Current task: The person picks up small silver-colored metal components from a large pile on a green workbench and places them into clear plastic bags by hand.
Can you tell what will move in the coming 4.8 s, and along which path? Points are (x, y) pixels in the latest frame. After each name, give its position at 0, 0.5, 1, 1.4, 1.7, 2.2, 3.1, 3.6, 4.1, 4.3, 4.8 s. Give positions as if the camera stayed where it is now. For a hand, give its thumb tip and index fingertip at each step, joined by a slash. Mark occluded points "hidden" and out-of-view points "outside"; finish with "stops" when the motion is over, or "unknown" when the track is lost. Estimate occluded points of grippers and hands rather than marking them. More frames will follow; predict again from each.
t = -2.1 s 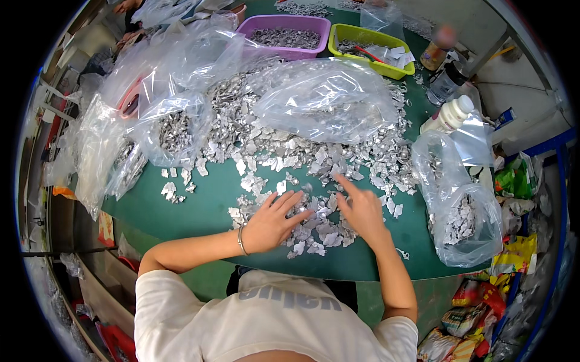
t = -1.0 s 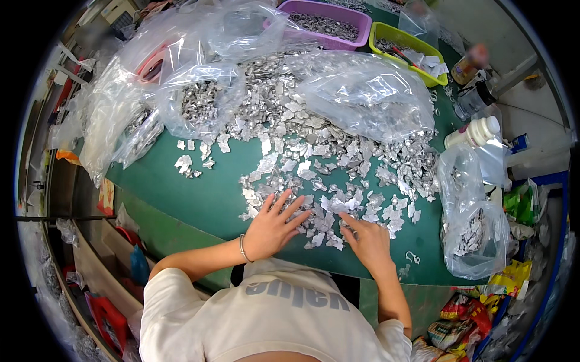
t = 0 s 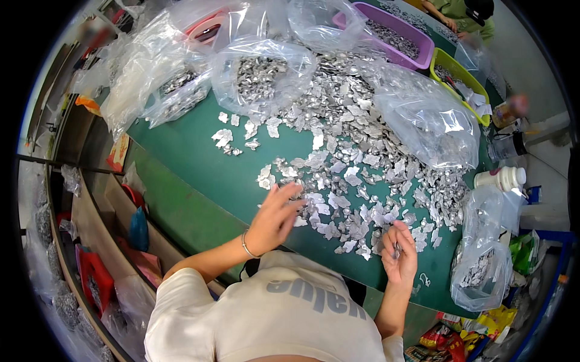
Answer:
small handful of silver metal pieces: (397, 251) (402, 253) (385, 267) (378, 254) (403, 248) (482, 226) hidden hidden hidden hidden hidden
left hand: (291, 215)/(305, 202) (282, 190)/(282, 183) (336, 252)/(346, 257) (379, 236)/(389, 244) (406, 259)/(414, 236) (372, 226)/(387, 208) (291, 216)/(291, 193) (275, 180)/(278, 161) (293, 224)/(297, 211) (294, 222)/(300, 212) (245, 198)/(246, 189)
right hand: (402, 228)/(394, 222) (412, 228)/(402, 229) (370, 258)/(368, 255) (379, 263)/(391, 257) (418, 250)/(415, 230) (489, 221)/(487, 213) (333, 257)/(340, 233) (363, 231)/(367, 213) (358, 237)/(359, 225) (313, 215)/(311, 196) (267, 212)/(259, 193)

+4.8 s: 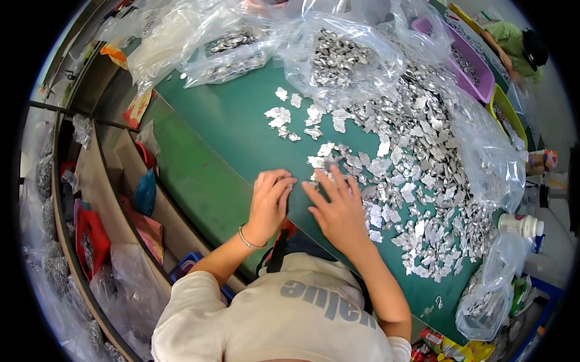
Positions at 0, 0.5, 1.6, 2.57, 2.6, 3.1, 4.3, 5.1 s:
left hand: (289, 190)/(294, 181) (296, 160)/(295, 134) (258, 132)/(258, 127) (326, 188)/(345, 169) (327, 184)/(347, 164) (328, 189)/(351, 177) (329, 233)/(347, 217) (291, 166)/(307, 148)
right hand: (312, 210)/(308, 189) (319, 166)/(319, 144) (307, 147)/(307, 123) (370, 187)/(376, 169) (370, 185)/(379, 167) (364, 212)/(361, 194) (373, 198)/(383, 176) (304, 199)/(310, 173)

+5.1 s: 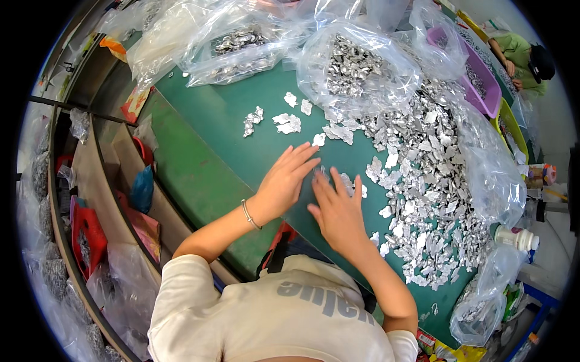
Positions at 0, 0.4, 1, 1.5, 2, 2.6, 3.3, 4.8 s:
handful of flat silver metal pieces: hidden hidden hidden (316, 167) (312, 170) (309, 156) (321, 164) (306, 156)
left hand: (299, 174)/(316, 158) (323, 235)/(344, 214) (305, 189)/(326, 168) (300, 170)/(310, 151) (310, 144)/(316, 124) (323, 192)/(339, 173) (312, 172)/(324, 148) (325, 170)/(345, 156)
right hand: (311, 208)/(317, 182) (345, 246)/(349, 227) (341, 176)/(346, 149) (334, 153)/(343, 130) (326, 162)/(342, 138) (351, 188)/(364, 164) (324, 185)/(334, 160) (334, 198)/(348, 167)

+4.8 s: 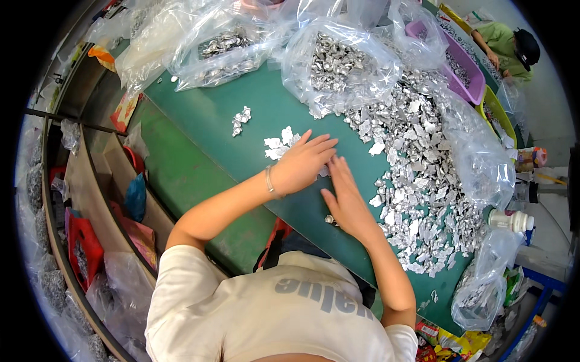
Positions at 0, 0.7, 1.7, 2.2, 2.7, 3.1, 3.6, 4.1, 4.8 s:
handful of flat silver metal pieces: (295, 152) (291, 163) (270, 199) (255, 199) (281, 207) (451, 280) (483, 305) hidden hidden
heap of small silver metal pieces: (331, 220) (331, 220) (331, 220) (331, 220) (331, 220) (331, 220) (331, 220) (347, 217) (330, 187)
left hand: (314, 165)/(333, 150) (289, 165)/(293, 140) (254, 201)/(240, 181) (255, 205)/(241, 182) (277, 187)/(276, 163) (454, 264)/(464, 257) (482, 298)/(488, 295) (342, 237)/(356, 224) (328, 208)/(340, 198)
right hand: (324, 191)/(336, 160) (289, 177)/(301, 150) (271, 149)/(273, 133) (259, 205)/(252, 194) (281, 191)/(267, 186) (455, 279)/(461, 262) (487, 307)/(487, 297) (378, 252)/(387, 236) (358, 249)/(359, 233)

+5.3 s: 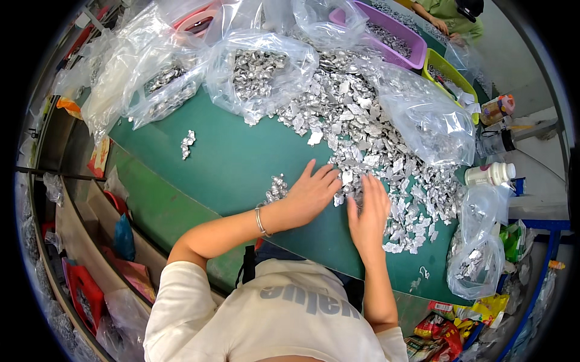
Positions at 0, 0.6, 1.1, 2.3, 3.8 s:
left hand: (324, 195)/(341, 182) (320, 213)/(331, 200) (298, 205)/(316, 194) (299, 232)/(302, 219) (291, 200)/(301, 187)
right hand: (354, 199)/(365, 178) (340, 228)/(342, 214) (341, 236)/(333, 214) (336, 211)/(346, 191) (311, 230)/(312, 208)

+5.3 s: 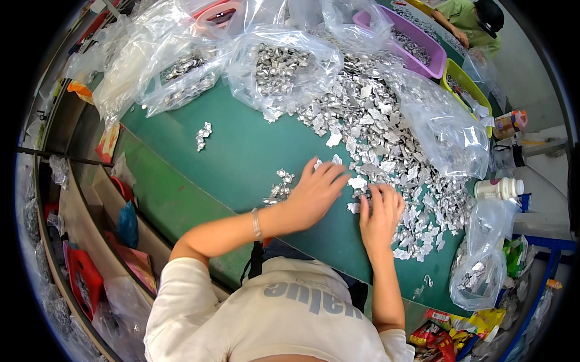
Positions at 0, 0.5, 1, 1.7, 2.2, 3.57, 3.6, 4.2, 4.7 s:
left hand: (336, 194)/(349, 176) (331, 196)/(335, 191) (328, 227)/(336, 213) (312, 216)/(326, 203) (316, 217)/(325, 210) (325, 216)/(334, 204) (327, 215)/(335, 202) (354, 195)/(367, 187) (380, 177)/(383, 174)
right hand: (361, 199)/(371, 188) (340, 213)/(344, 205) (362, 177)/(359, 168) (342, 203)/(343, 196) (362, 185)/(370, 179) (347, 201)/(352, 200) (339, 207)/(344, 206) (386, 190)/(393, 183) (343, 223)/(344, 217)

